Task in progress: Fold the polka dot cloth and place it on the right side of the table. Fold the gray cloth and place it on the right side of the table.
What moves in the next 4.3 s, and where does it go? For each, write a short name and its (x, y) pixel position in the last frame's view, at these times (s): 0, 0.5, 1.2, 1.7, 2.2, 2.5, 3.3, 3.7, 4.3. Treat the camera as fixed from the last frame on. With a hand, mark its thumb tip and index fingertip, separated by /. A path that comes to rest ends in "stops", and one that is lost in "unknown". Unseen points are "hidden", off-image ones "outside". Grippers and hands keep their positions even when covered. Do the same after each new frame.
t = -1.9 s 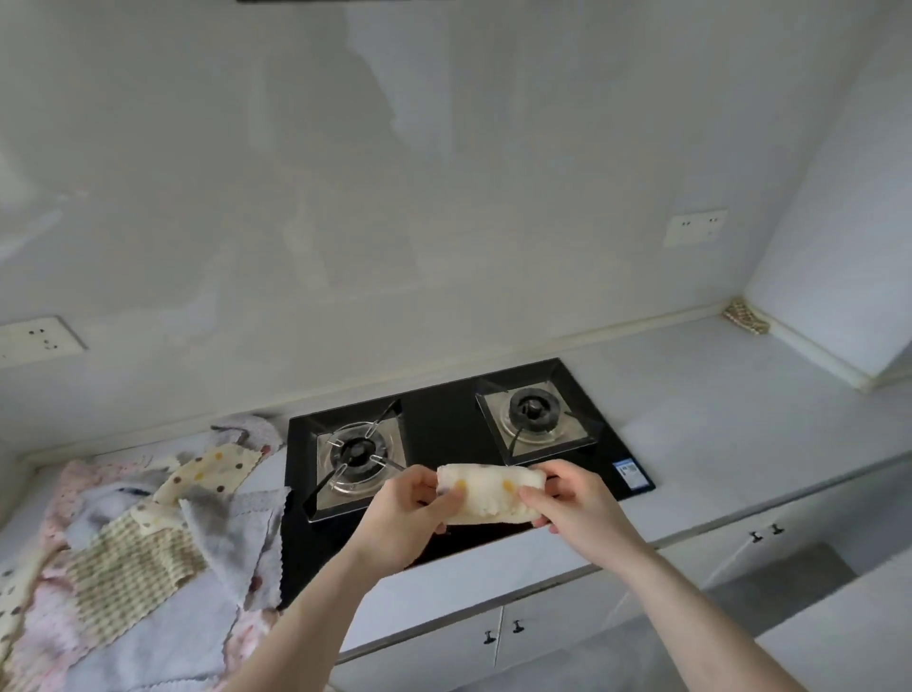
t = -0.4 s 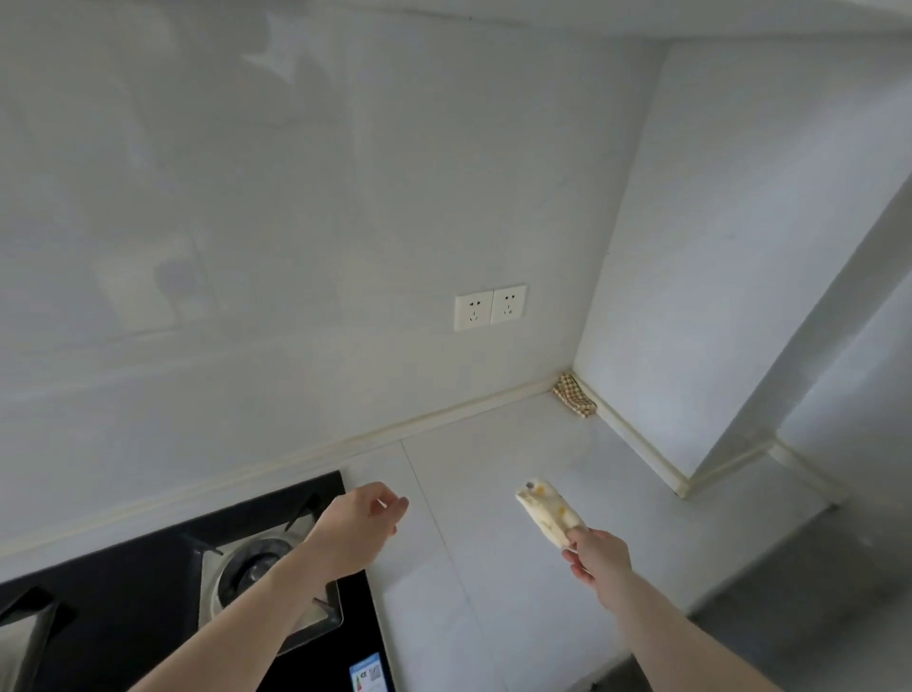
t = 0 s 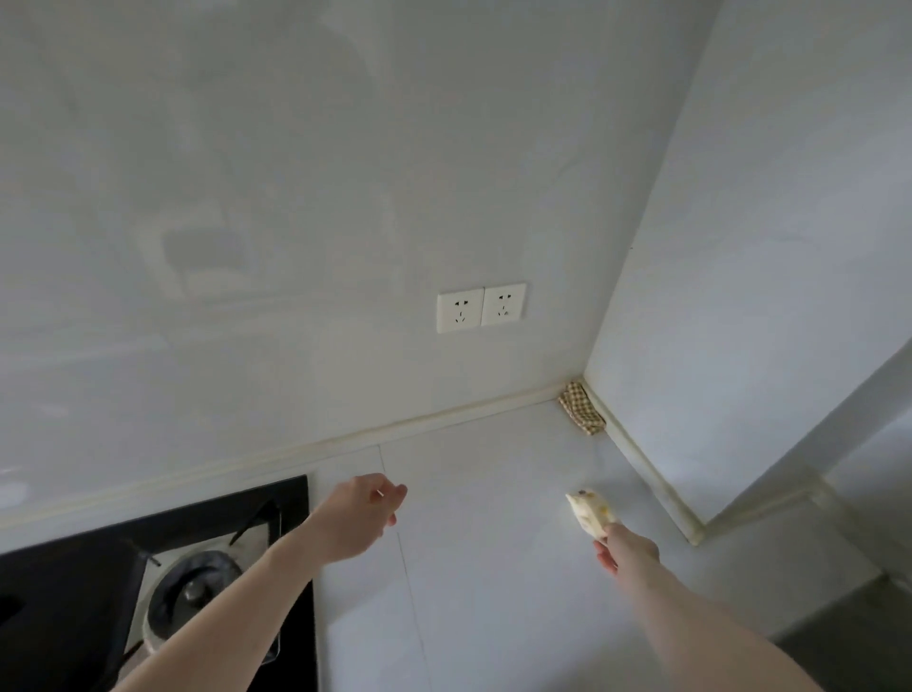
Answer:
cream polka dot cloth: (591, 514) (617, 465) (619, 441) (609, 469) hidden hidden hidden hidden hidden
left hand: (402, 484)/(400, 508) (452, 462)/(449, 484) (431, 476)/(429, 499) (211, 690)/(220, 684) outside outside outside outside outside
right hand: (601, 532)/(604, 538) (614, 506)/(623, 504) (605, 481)/(613, 483) (344, 604)/(352, 551) outside outside outside outside outside

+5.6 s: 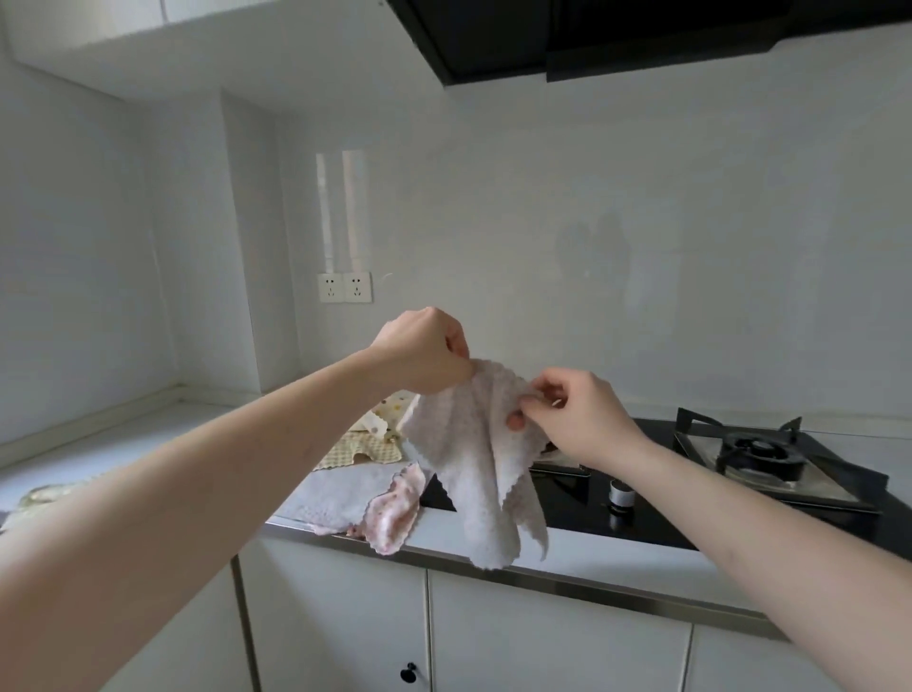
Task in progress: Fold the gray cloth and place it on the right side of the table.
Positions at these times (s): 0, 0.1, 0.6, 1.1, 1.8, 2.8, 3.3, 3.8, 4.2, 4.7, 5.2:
gray cloth: (482, 457) (487, 466) (552, 466) (590, 460) (561, 453) (540, 520) (535, 521) (525, 521) (526, 522) (524, 522) (505, 522)
left hand: (468, 361)/(465, 364) (452, 378)/(450, 380) (428, 371)/(439, 377) (547, 425)/(559, 376) (541, 419)/(512, 416) (467, 530)/(490, 524) (462, 499)/(465, 518) (473, 504)/(461, 480) (486, 516)/(483, 496) (483, 513)/(482, 503) (456, 478)/(461, 488)
right hand: (520, 398)/(520, 409) (540, 396)/(540, 410) (612, 384)/(611, 394) (579, 362)/(573, 372) (565, 353)/(562, 363) (626, 512)/(620, 518) (594, 488)/(597, 497) (568, 488)/(574, 471) (567, 492)/(557, 467) (569, 496)/(560, 471) (569, 500)/(558, 490)

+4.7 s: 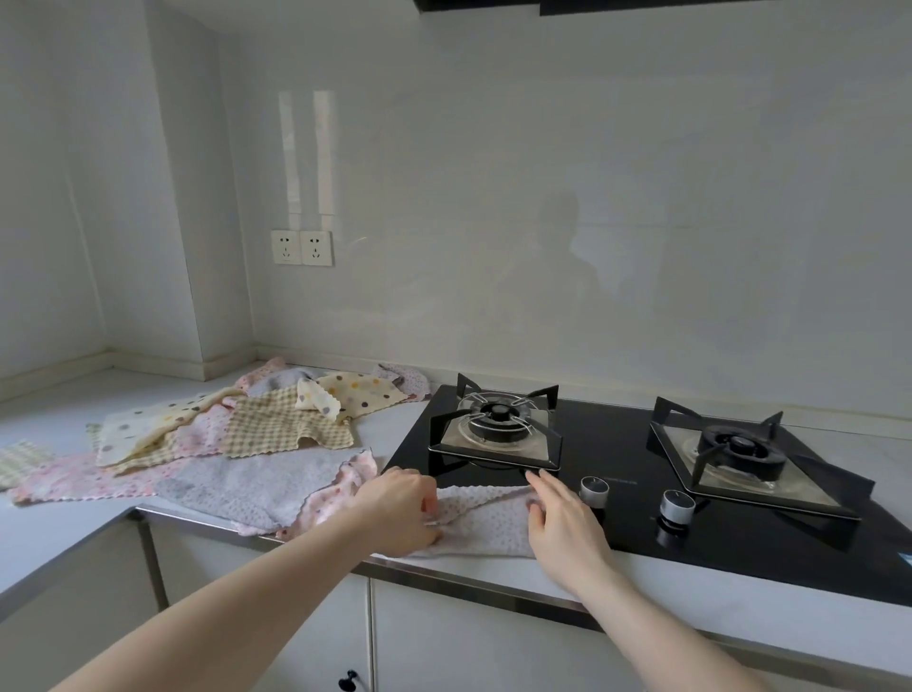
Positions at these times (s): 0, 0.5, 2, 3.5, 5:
gray cloth: (484, 522) (464, 520) (471, 505) (434, 508) (434, 497)
left hand: (436, 518)/(435, 504) (408, 474)/(414, 483) (392, 482)/(399, 462) (395, 497)/(395, 451) (404, 486)/(402, 504)
right hand: (535, 497)/(527, 467) (535, 501)/(523, 489) (520, 469)/(536, 444) (454, 492)/(456, 468) (463, 502)/(466, 513)

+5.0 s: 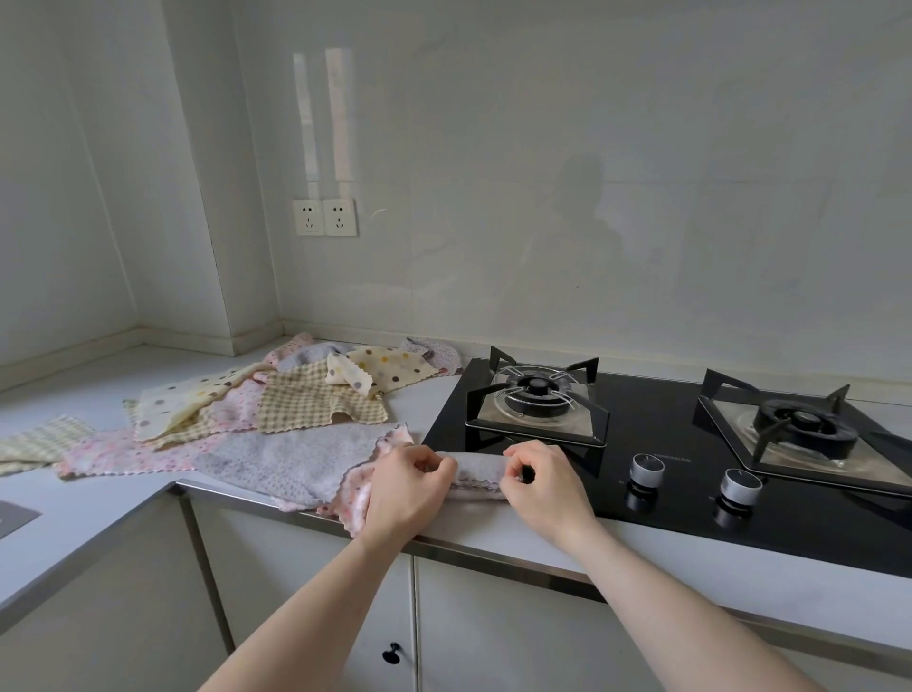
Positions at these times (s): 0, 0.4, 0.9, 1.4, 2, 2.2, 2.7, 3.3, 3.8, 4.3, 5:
gray cloth: (479, 475) (482, 476) (478, 471) (490, 386) (776, 232) outside outside outside outside outside hidden
left hand: (447, 463)/(445, 482) (453, 468)/(453, 451) (447, 475)/(453, 465) (459, 383)/(441, 388) (726, 199)/(695, 229) (891, 191)/(855, 219) outside outside outside outside outside
right hand: (509, 480)/(513, 491) (505, 479)/(519, 476) (495, 484)/(496, 465) (522, 380)/(525, 378) (864, 243)/(874, 258) outside outside outside outside outside unknown

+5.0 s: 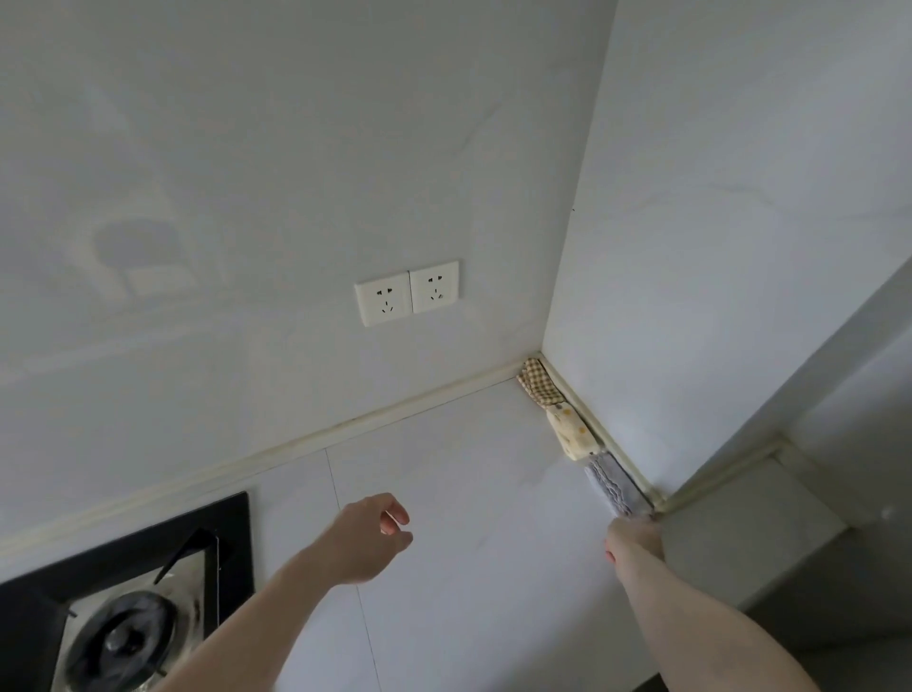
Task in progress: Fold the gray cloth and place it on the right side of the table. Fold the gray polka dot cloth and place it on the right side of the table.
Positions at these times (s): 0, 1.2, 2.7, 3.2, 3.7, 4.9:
left hand: (409, 531)/(406, 523) outside unknown

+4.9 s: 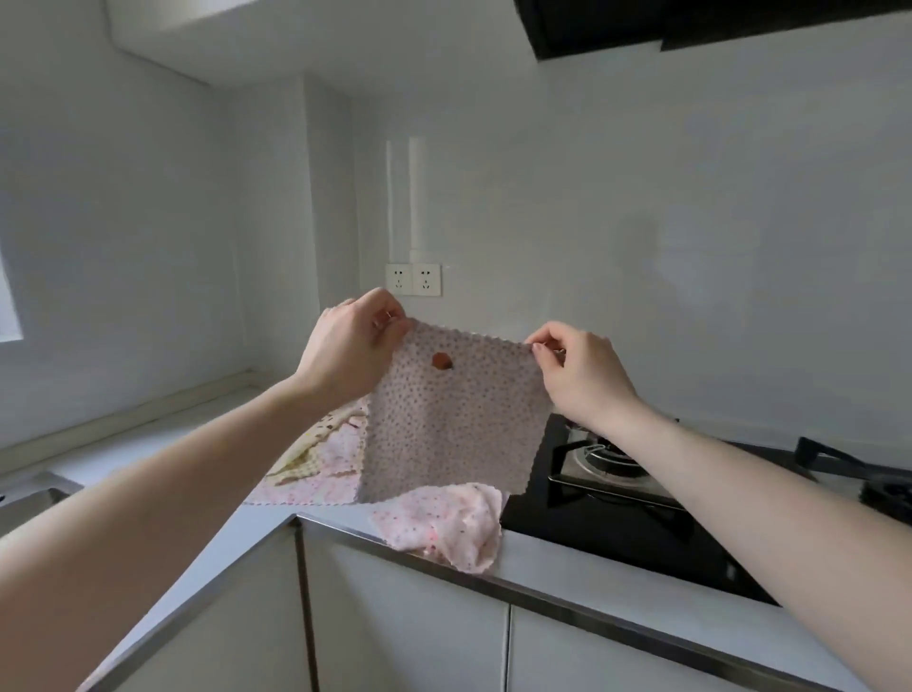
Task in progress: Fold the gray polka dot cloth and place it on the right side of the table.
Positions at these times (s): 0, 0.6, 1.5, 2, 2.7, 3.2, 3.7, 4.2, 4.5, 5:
gray polka dot cloth: (456, 417) (599, 435) (621, 570) (610, 547) (612, 552) (618, 543) (605, 537) (579, 548) (580, 546) (575, 540)
left hand: (403, 319)/(400, 322) (524, 348)/(529, 347) (540, 558)/(525, 561) (526, 493)/(527, 501) (545, 505)/(540, 495) (545, 503)/(530, 514) (532, 502)/(528, 486) (522, 503)/(528, 487) (534, 495)/(529, 487) (545, 511)/(534, 483)
right hand: (538, 345)/(528, 353) (706, 357)/(694, 361) (732, 595)/(734, 600) (707, 519)/(695, 517) (678, 523)/(684, 510) (686, 509)/(687, 504) (640, 477)/(648, 463) (555, 506)/(557, 482) (574, 497)/(573, 480) (590, 522)/(595, 503)

